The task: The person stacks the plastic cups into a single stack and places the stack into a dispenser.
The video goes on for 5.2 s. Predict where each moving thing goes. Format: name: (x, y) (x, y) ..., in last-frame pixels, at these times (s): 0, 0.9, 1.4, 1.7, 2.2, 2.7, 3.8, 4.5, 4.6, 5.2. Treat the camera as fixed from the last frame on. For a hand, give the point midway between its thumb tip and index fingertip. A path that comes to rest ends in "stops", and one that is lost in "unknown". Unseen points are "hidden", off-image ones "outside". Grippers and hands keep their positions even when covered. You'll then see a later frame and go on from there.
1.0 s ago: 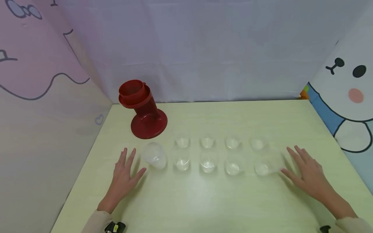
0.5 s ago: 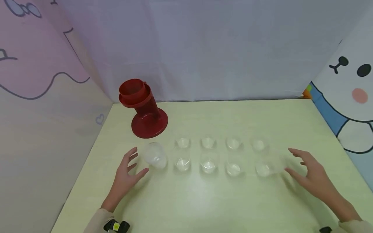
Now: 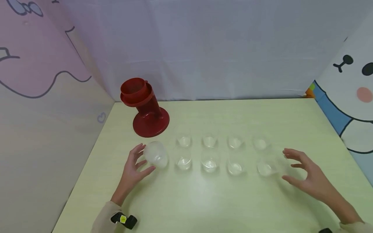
clear plastic cup: (270, 164) (270, 164) (268, 165) (269, 164) (271, 164) (274, 163) (272, 156) (265, 151) (263, 150) (254, 147)
right hand: (282, 163) (275, 162) (272, 161) (273, 161) (275, 160) (280, 159) (278, 153) (270, 148) (268, 148) (259, 146)

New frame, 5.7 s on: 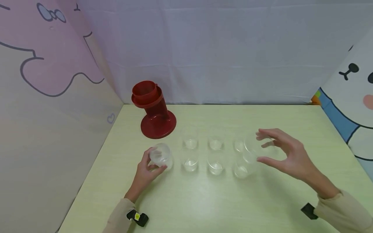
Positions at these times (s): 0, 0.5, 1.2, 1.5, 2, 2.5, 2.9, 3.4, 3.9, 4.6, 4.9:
clear plastic cup: (255, 147) (247, 146) (238, 144) (233, 143) (227, 143) (222, 144) (217, 143) (209, 143) (202, 142) (192, 142) (188, 142)
right hand: (258, 145) (250, 144) (240, 142) (236, 142) (229, 142) (224, 142) (218, 142) (210, 142) (202, 141) (191, 140) (187, 139)

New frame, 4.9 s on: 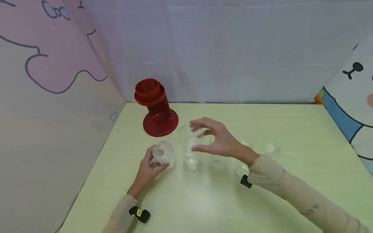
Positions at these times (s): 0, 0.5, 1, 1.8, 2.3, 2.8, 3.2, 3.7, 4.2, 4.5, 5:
clear plastic cup: (191, 139) (182, 139) (172, 140) (164, 142) (163, 145) (163, 147) (162, 149) (162, 150) stops
right hand: (190, 137) (181, 137) (172, 138) (162, 139) (160, 141) (161, 144) (161, 146) (161, 147) (161, 148) (162, 149) (163, 152)

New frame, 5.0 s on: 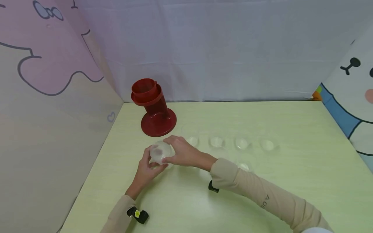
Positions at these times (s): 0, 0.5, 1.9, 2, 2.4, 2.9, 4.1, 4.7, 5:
right hand: (161, 152) (161, 152) (178, 150) (180, 151) (187, 152) (196, 154) (218, 156) (229, 157) (234, 158)

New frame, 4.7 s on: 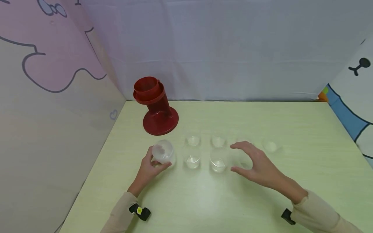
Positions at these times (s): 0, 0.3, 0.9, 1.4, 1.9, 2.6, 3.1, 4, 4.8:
clear plastic cup: hidden hidden (247, 166) (247, 166) (248, 167) (250, 165) (252, 162) (250, 157) (242, 153)
right hand: (230, 158) (236, 159) (245, 160) (247, 165) (247, 167) (249, 165) (251, 162) (248, 157) (240, 153)

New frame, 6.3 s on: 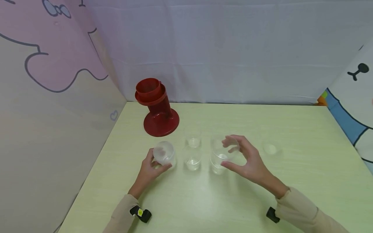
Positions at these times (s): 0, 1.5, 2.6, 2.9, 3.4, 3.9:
clear plastic cup: (224, 151) (209, 147) (195, 145) (191, 143) (184, 142) (176, 140)
right hand: (223, 151) (207, 147) (194, 145) (190, 144) (183, 143) (176, 142)

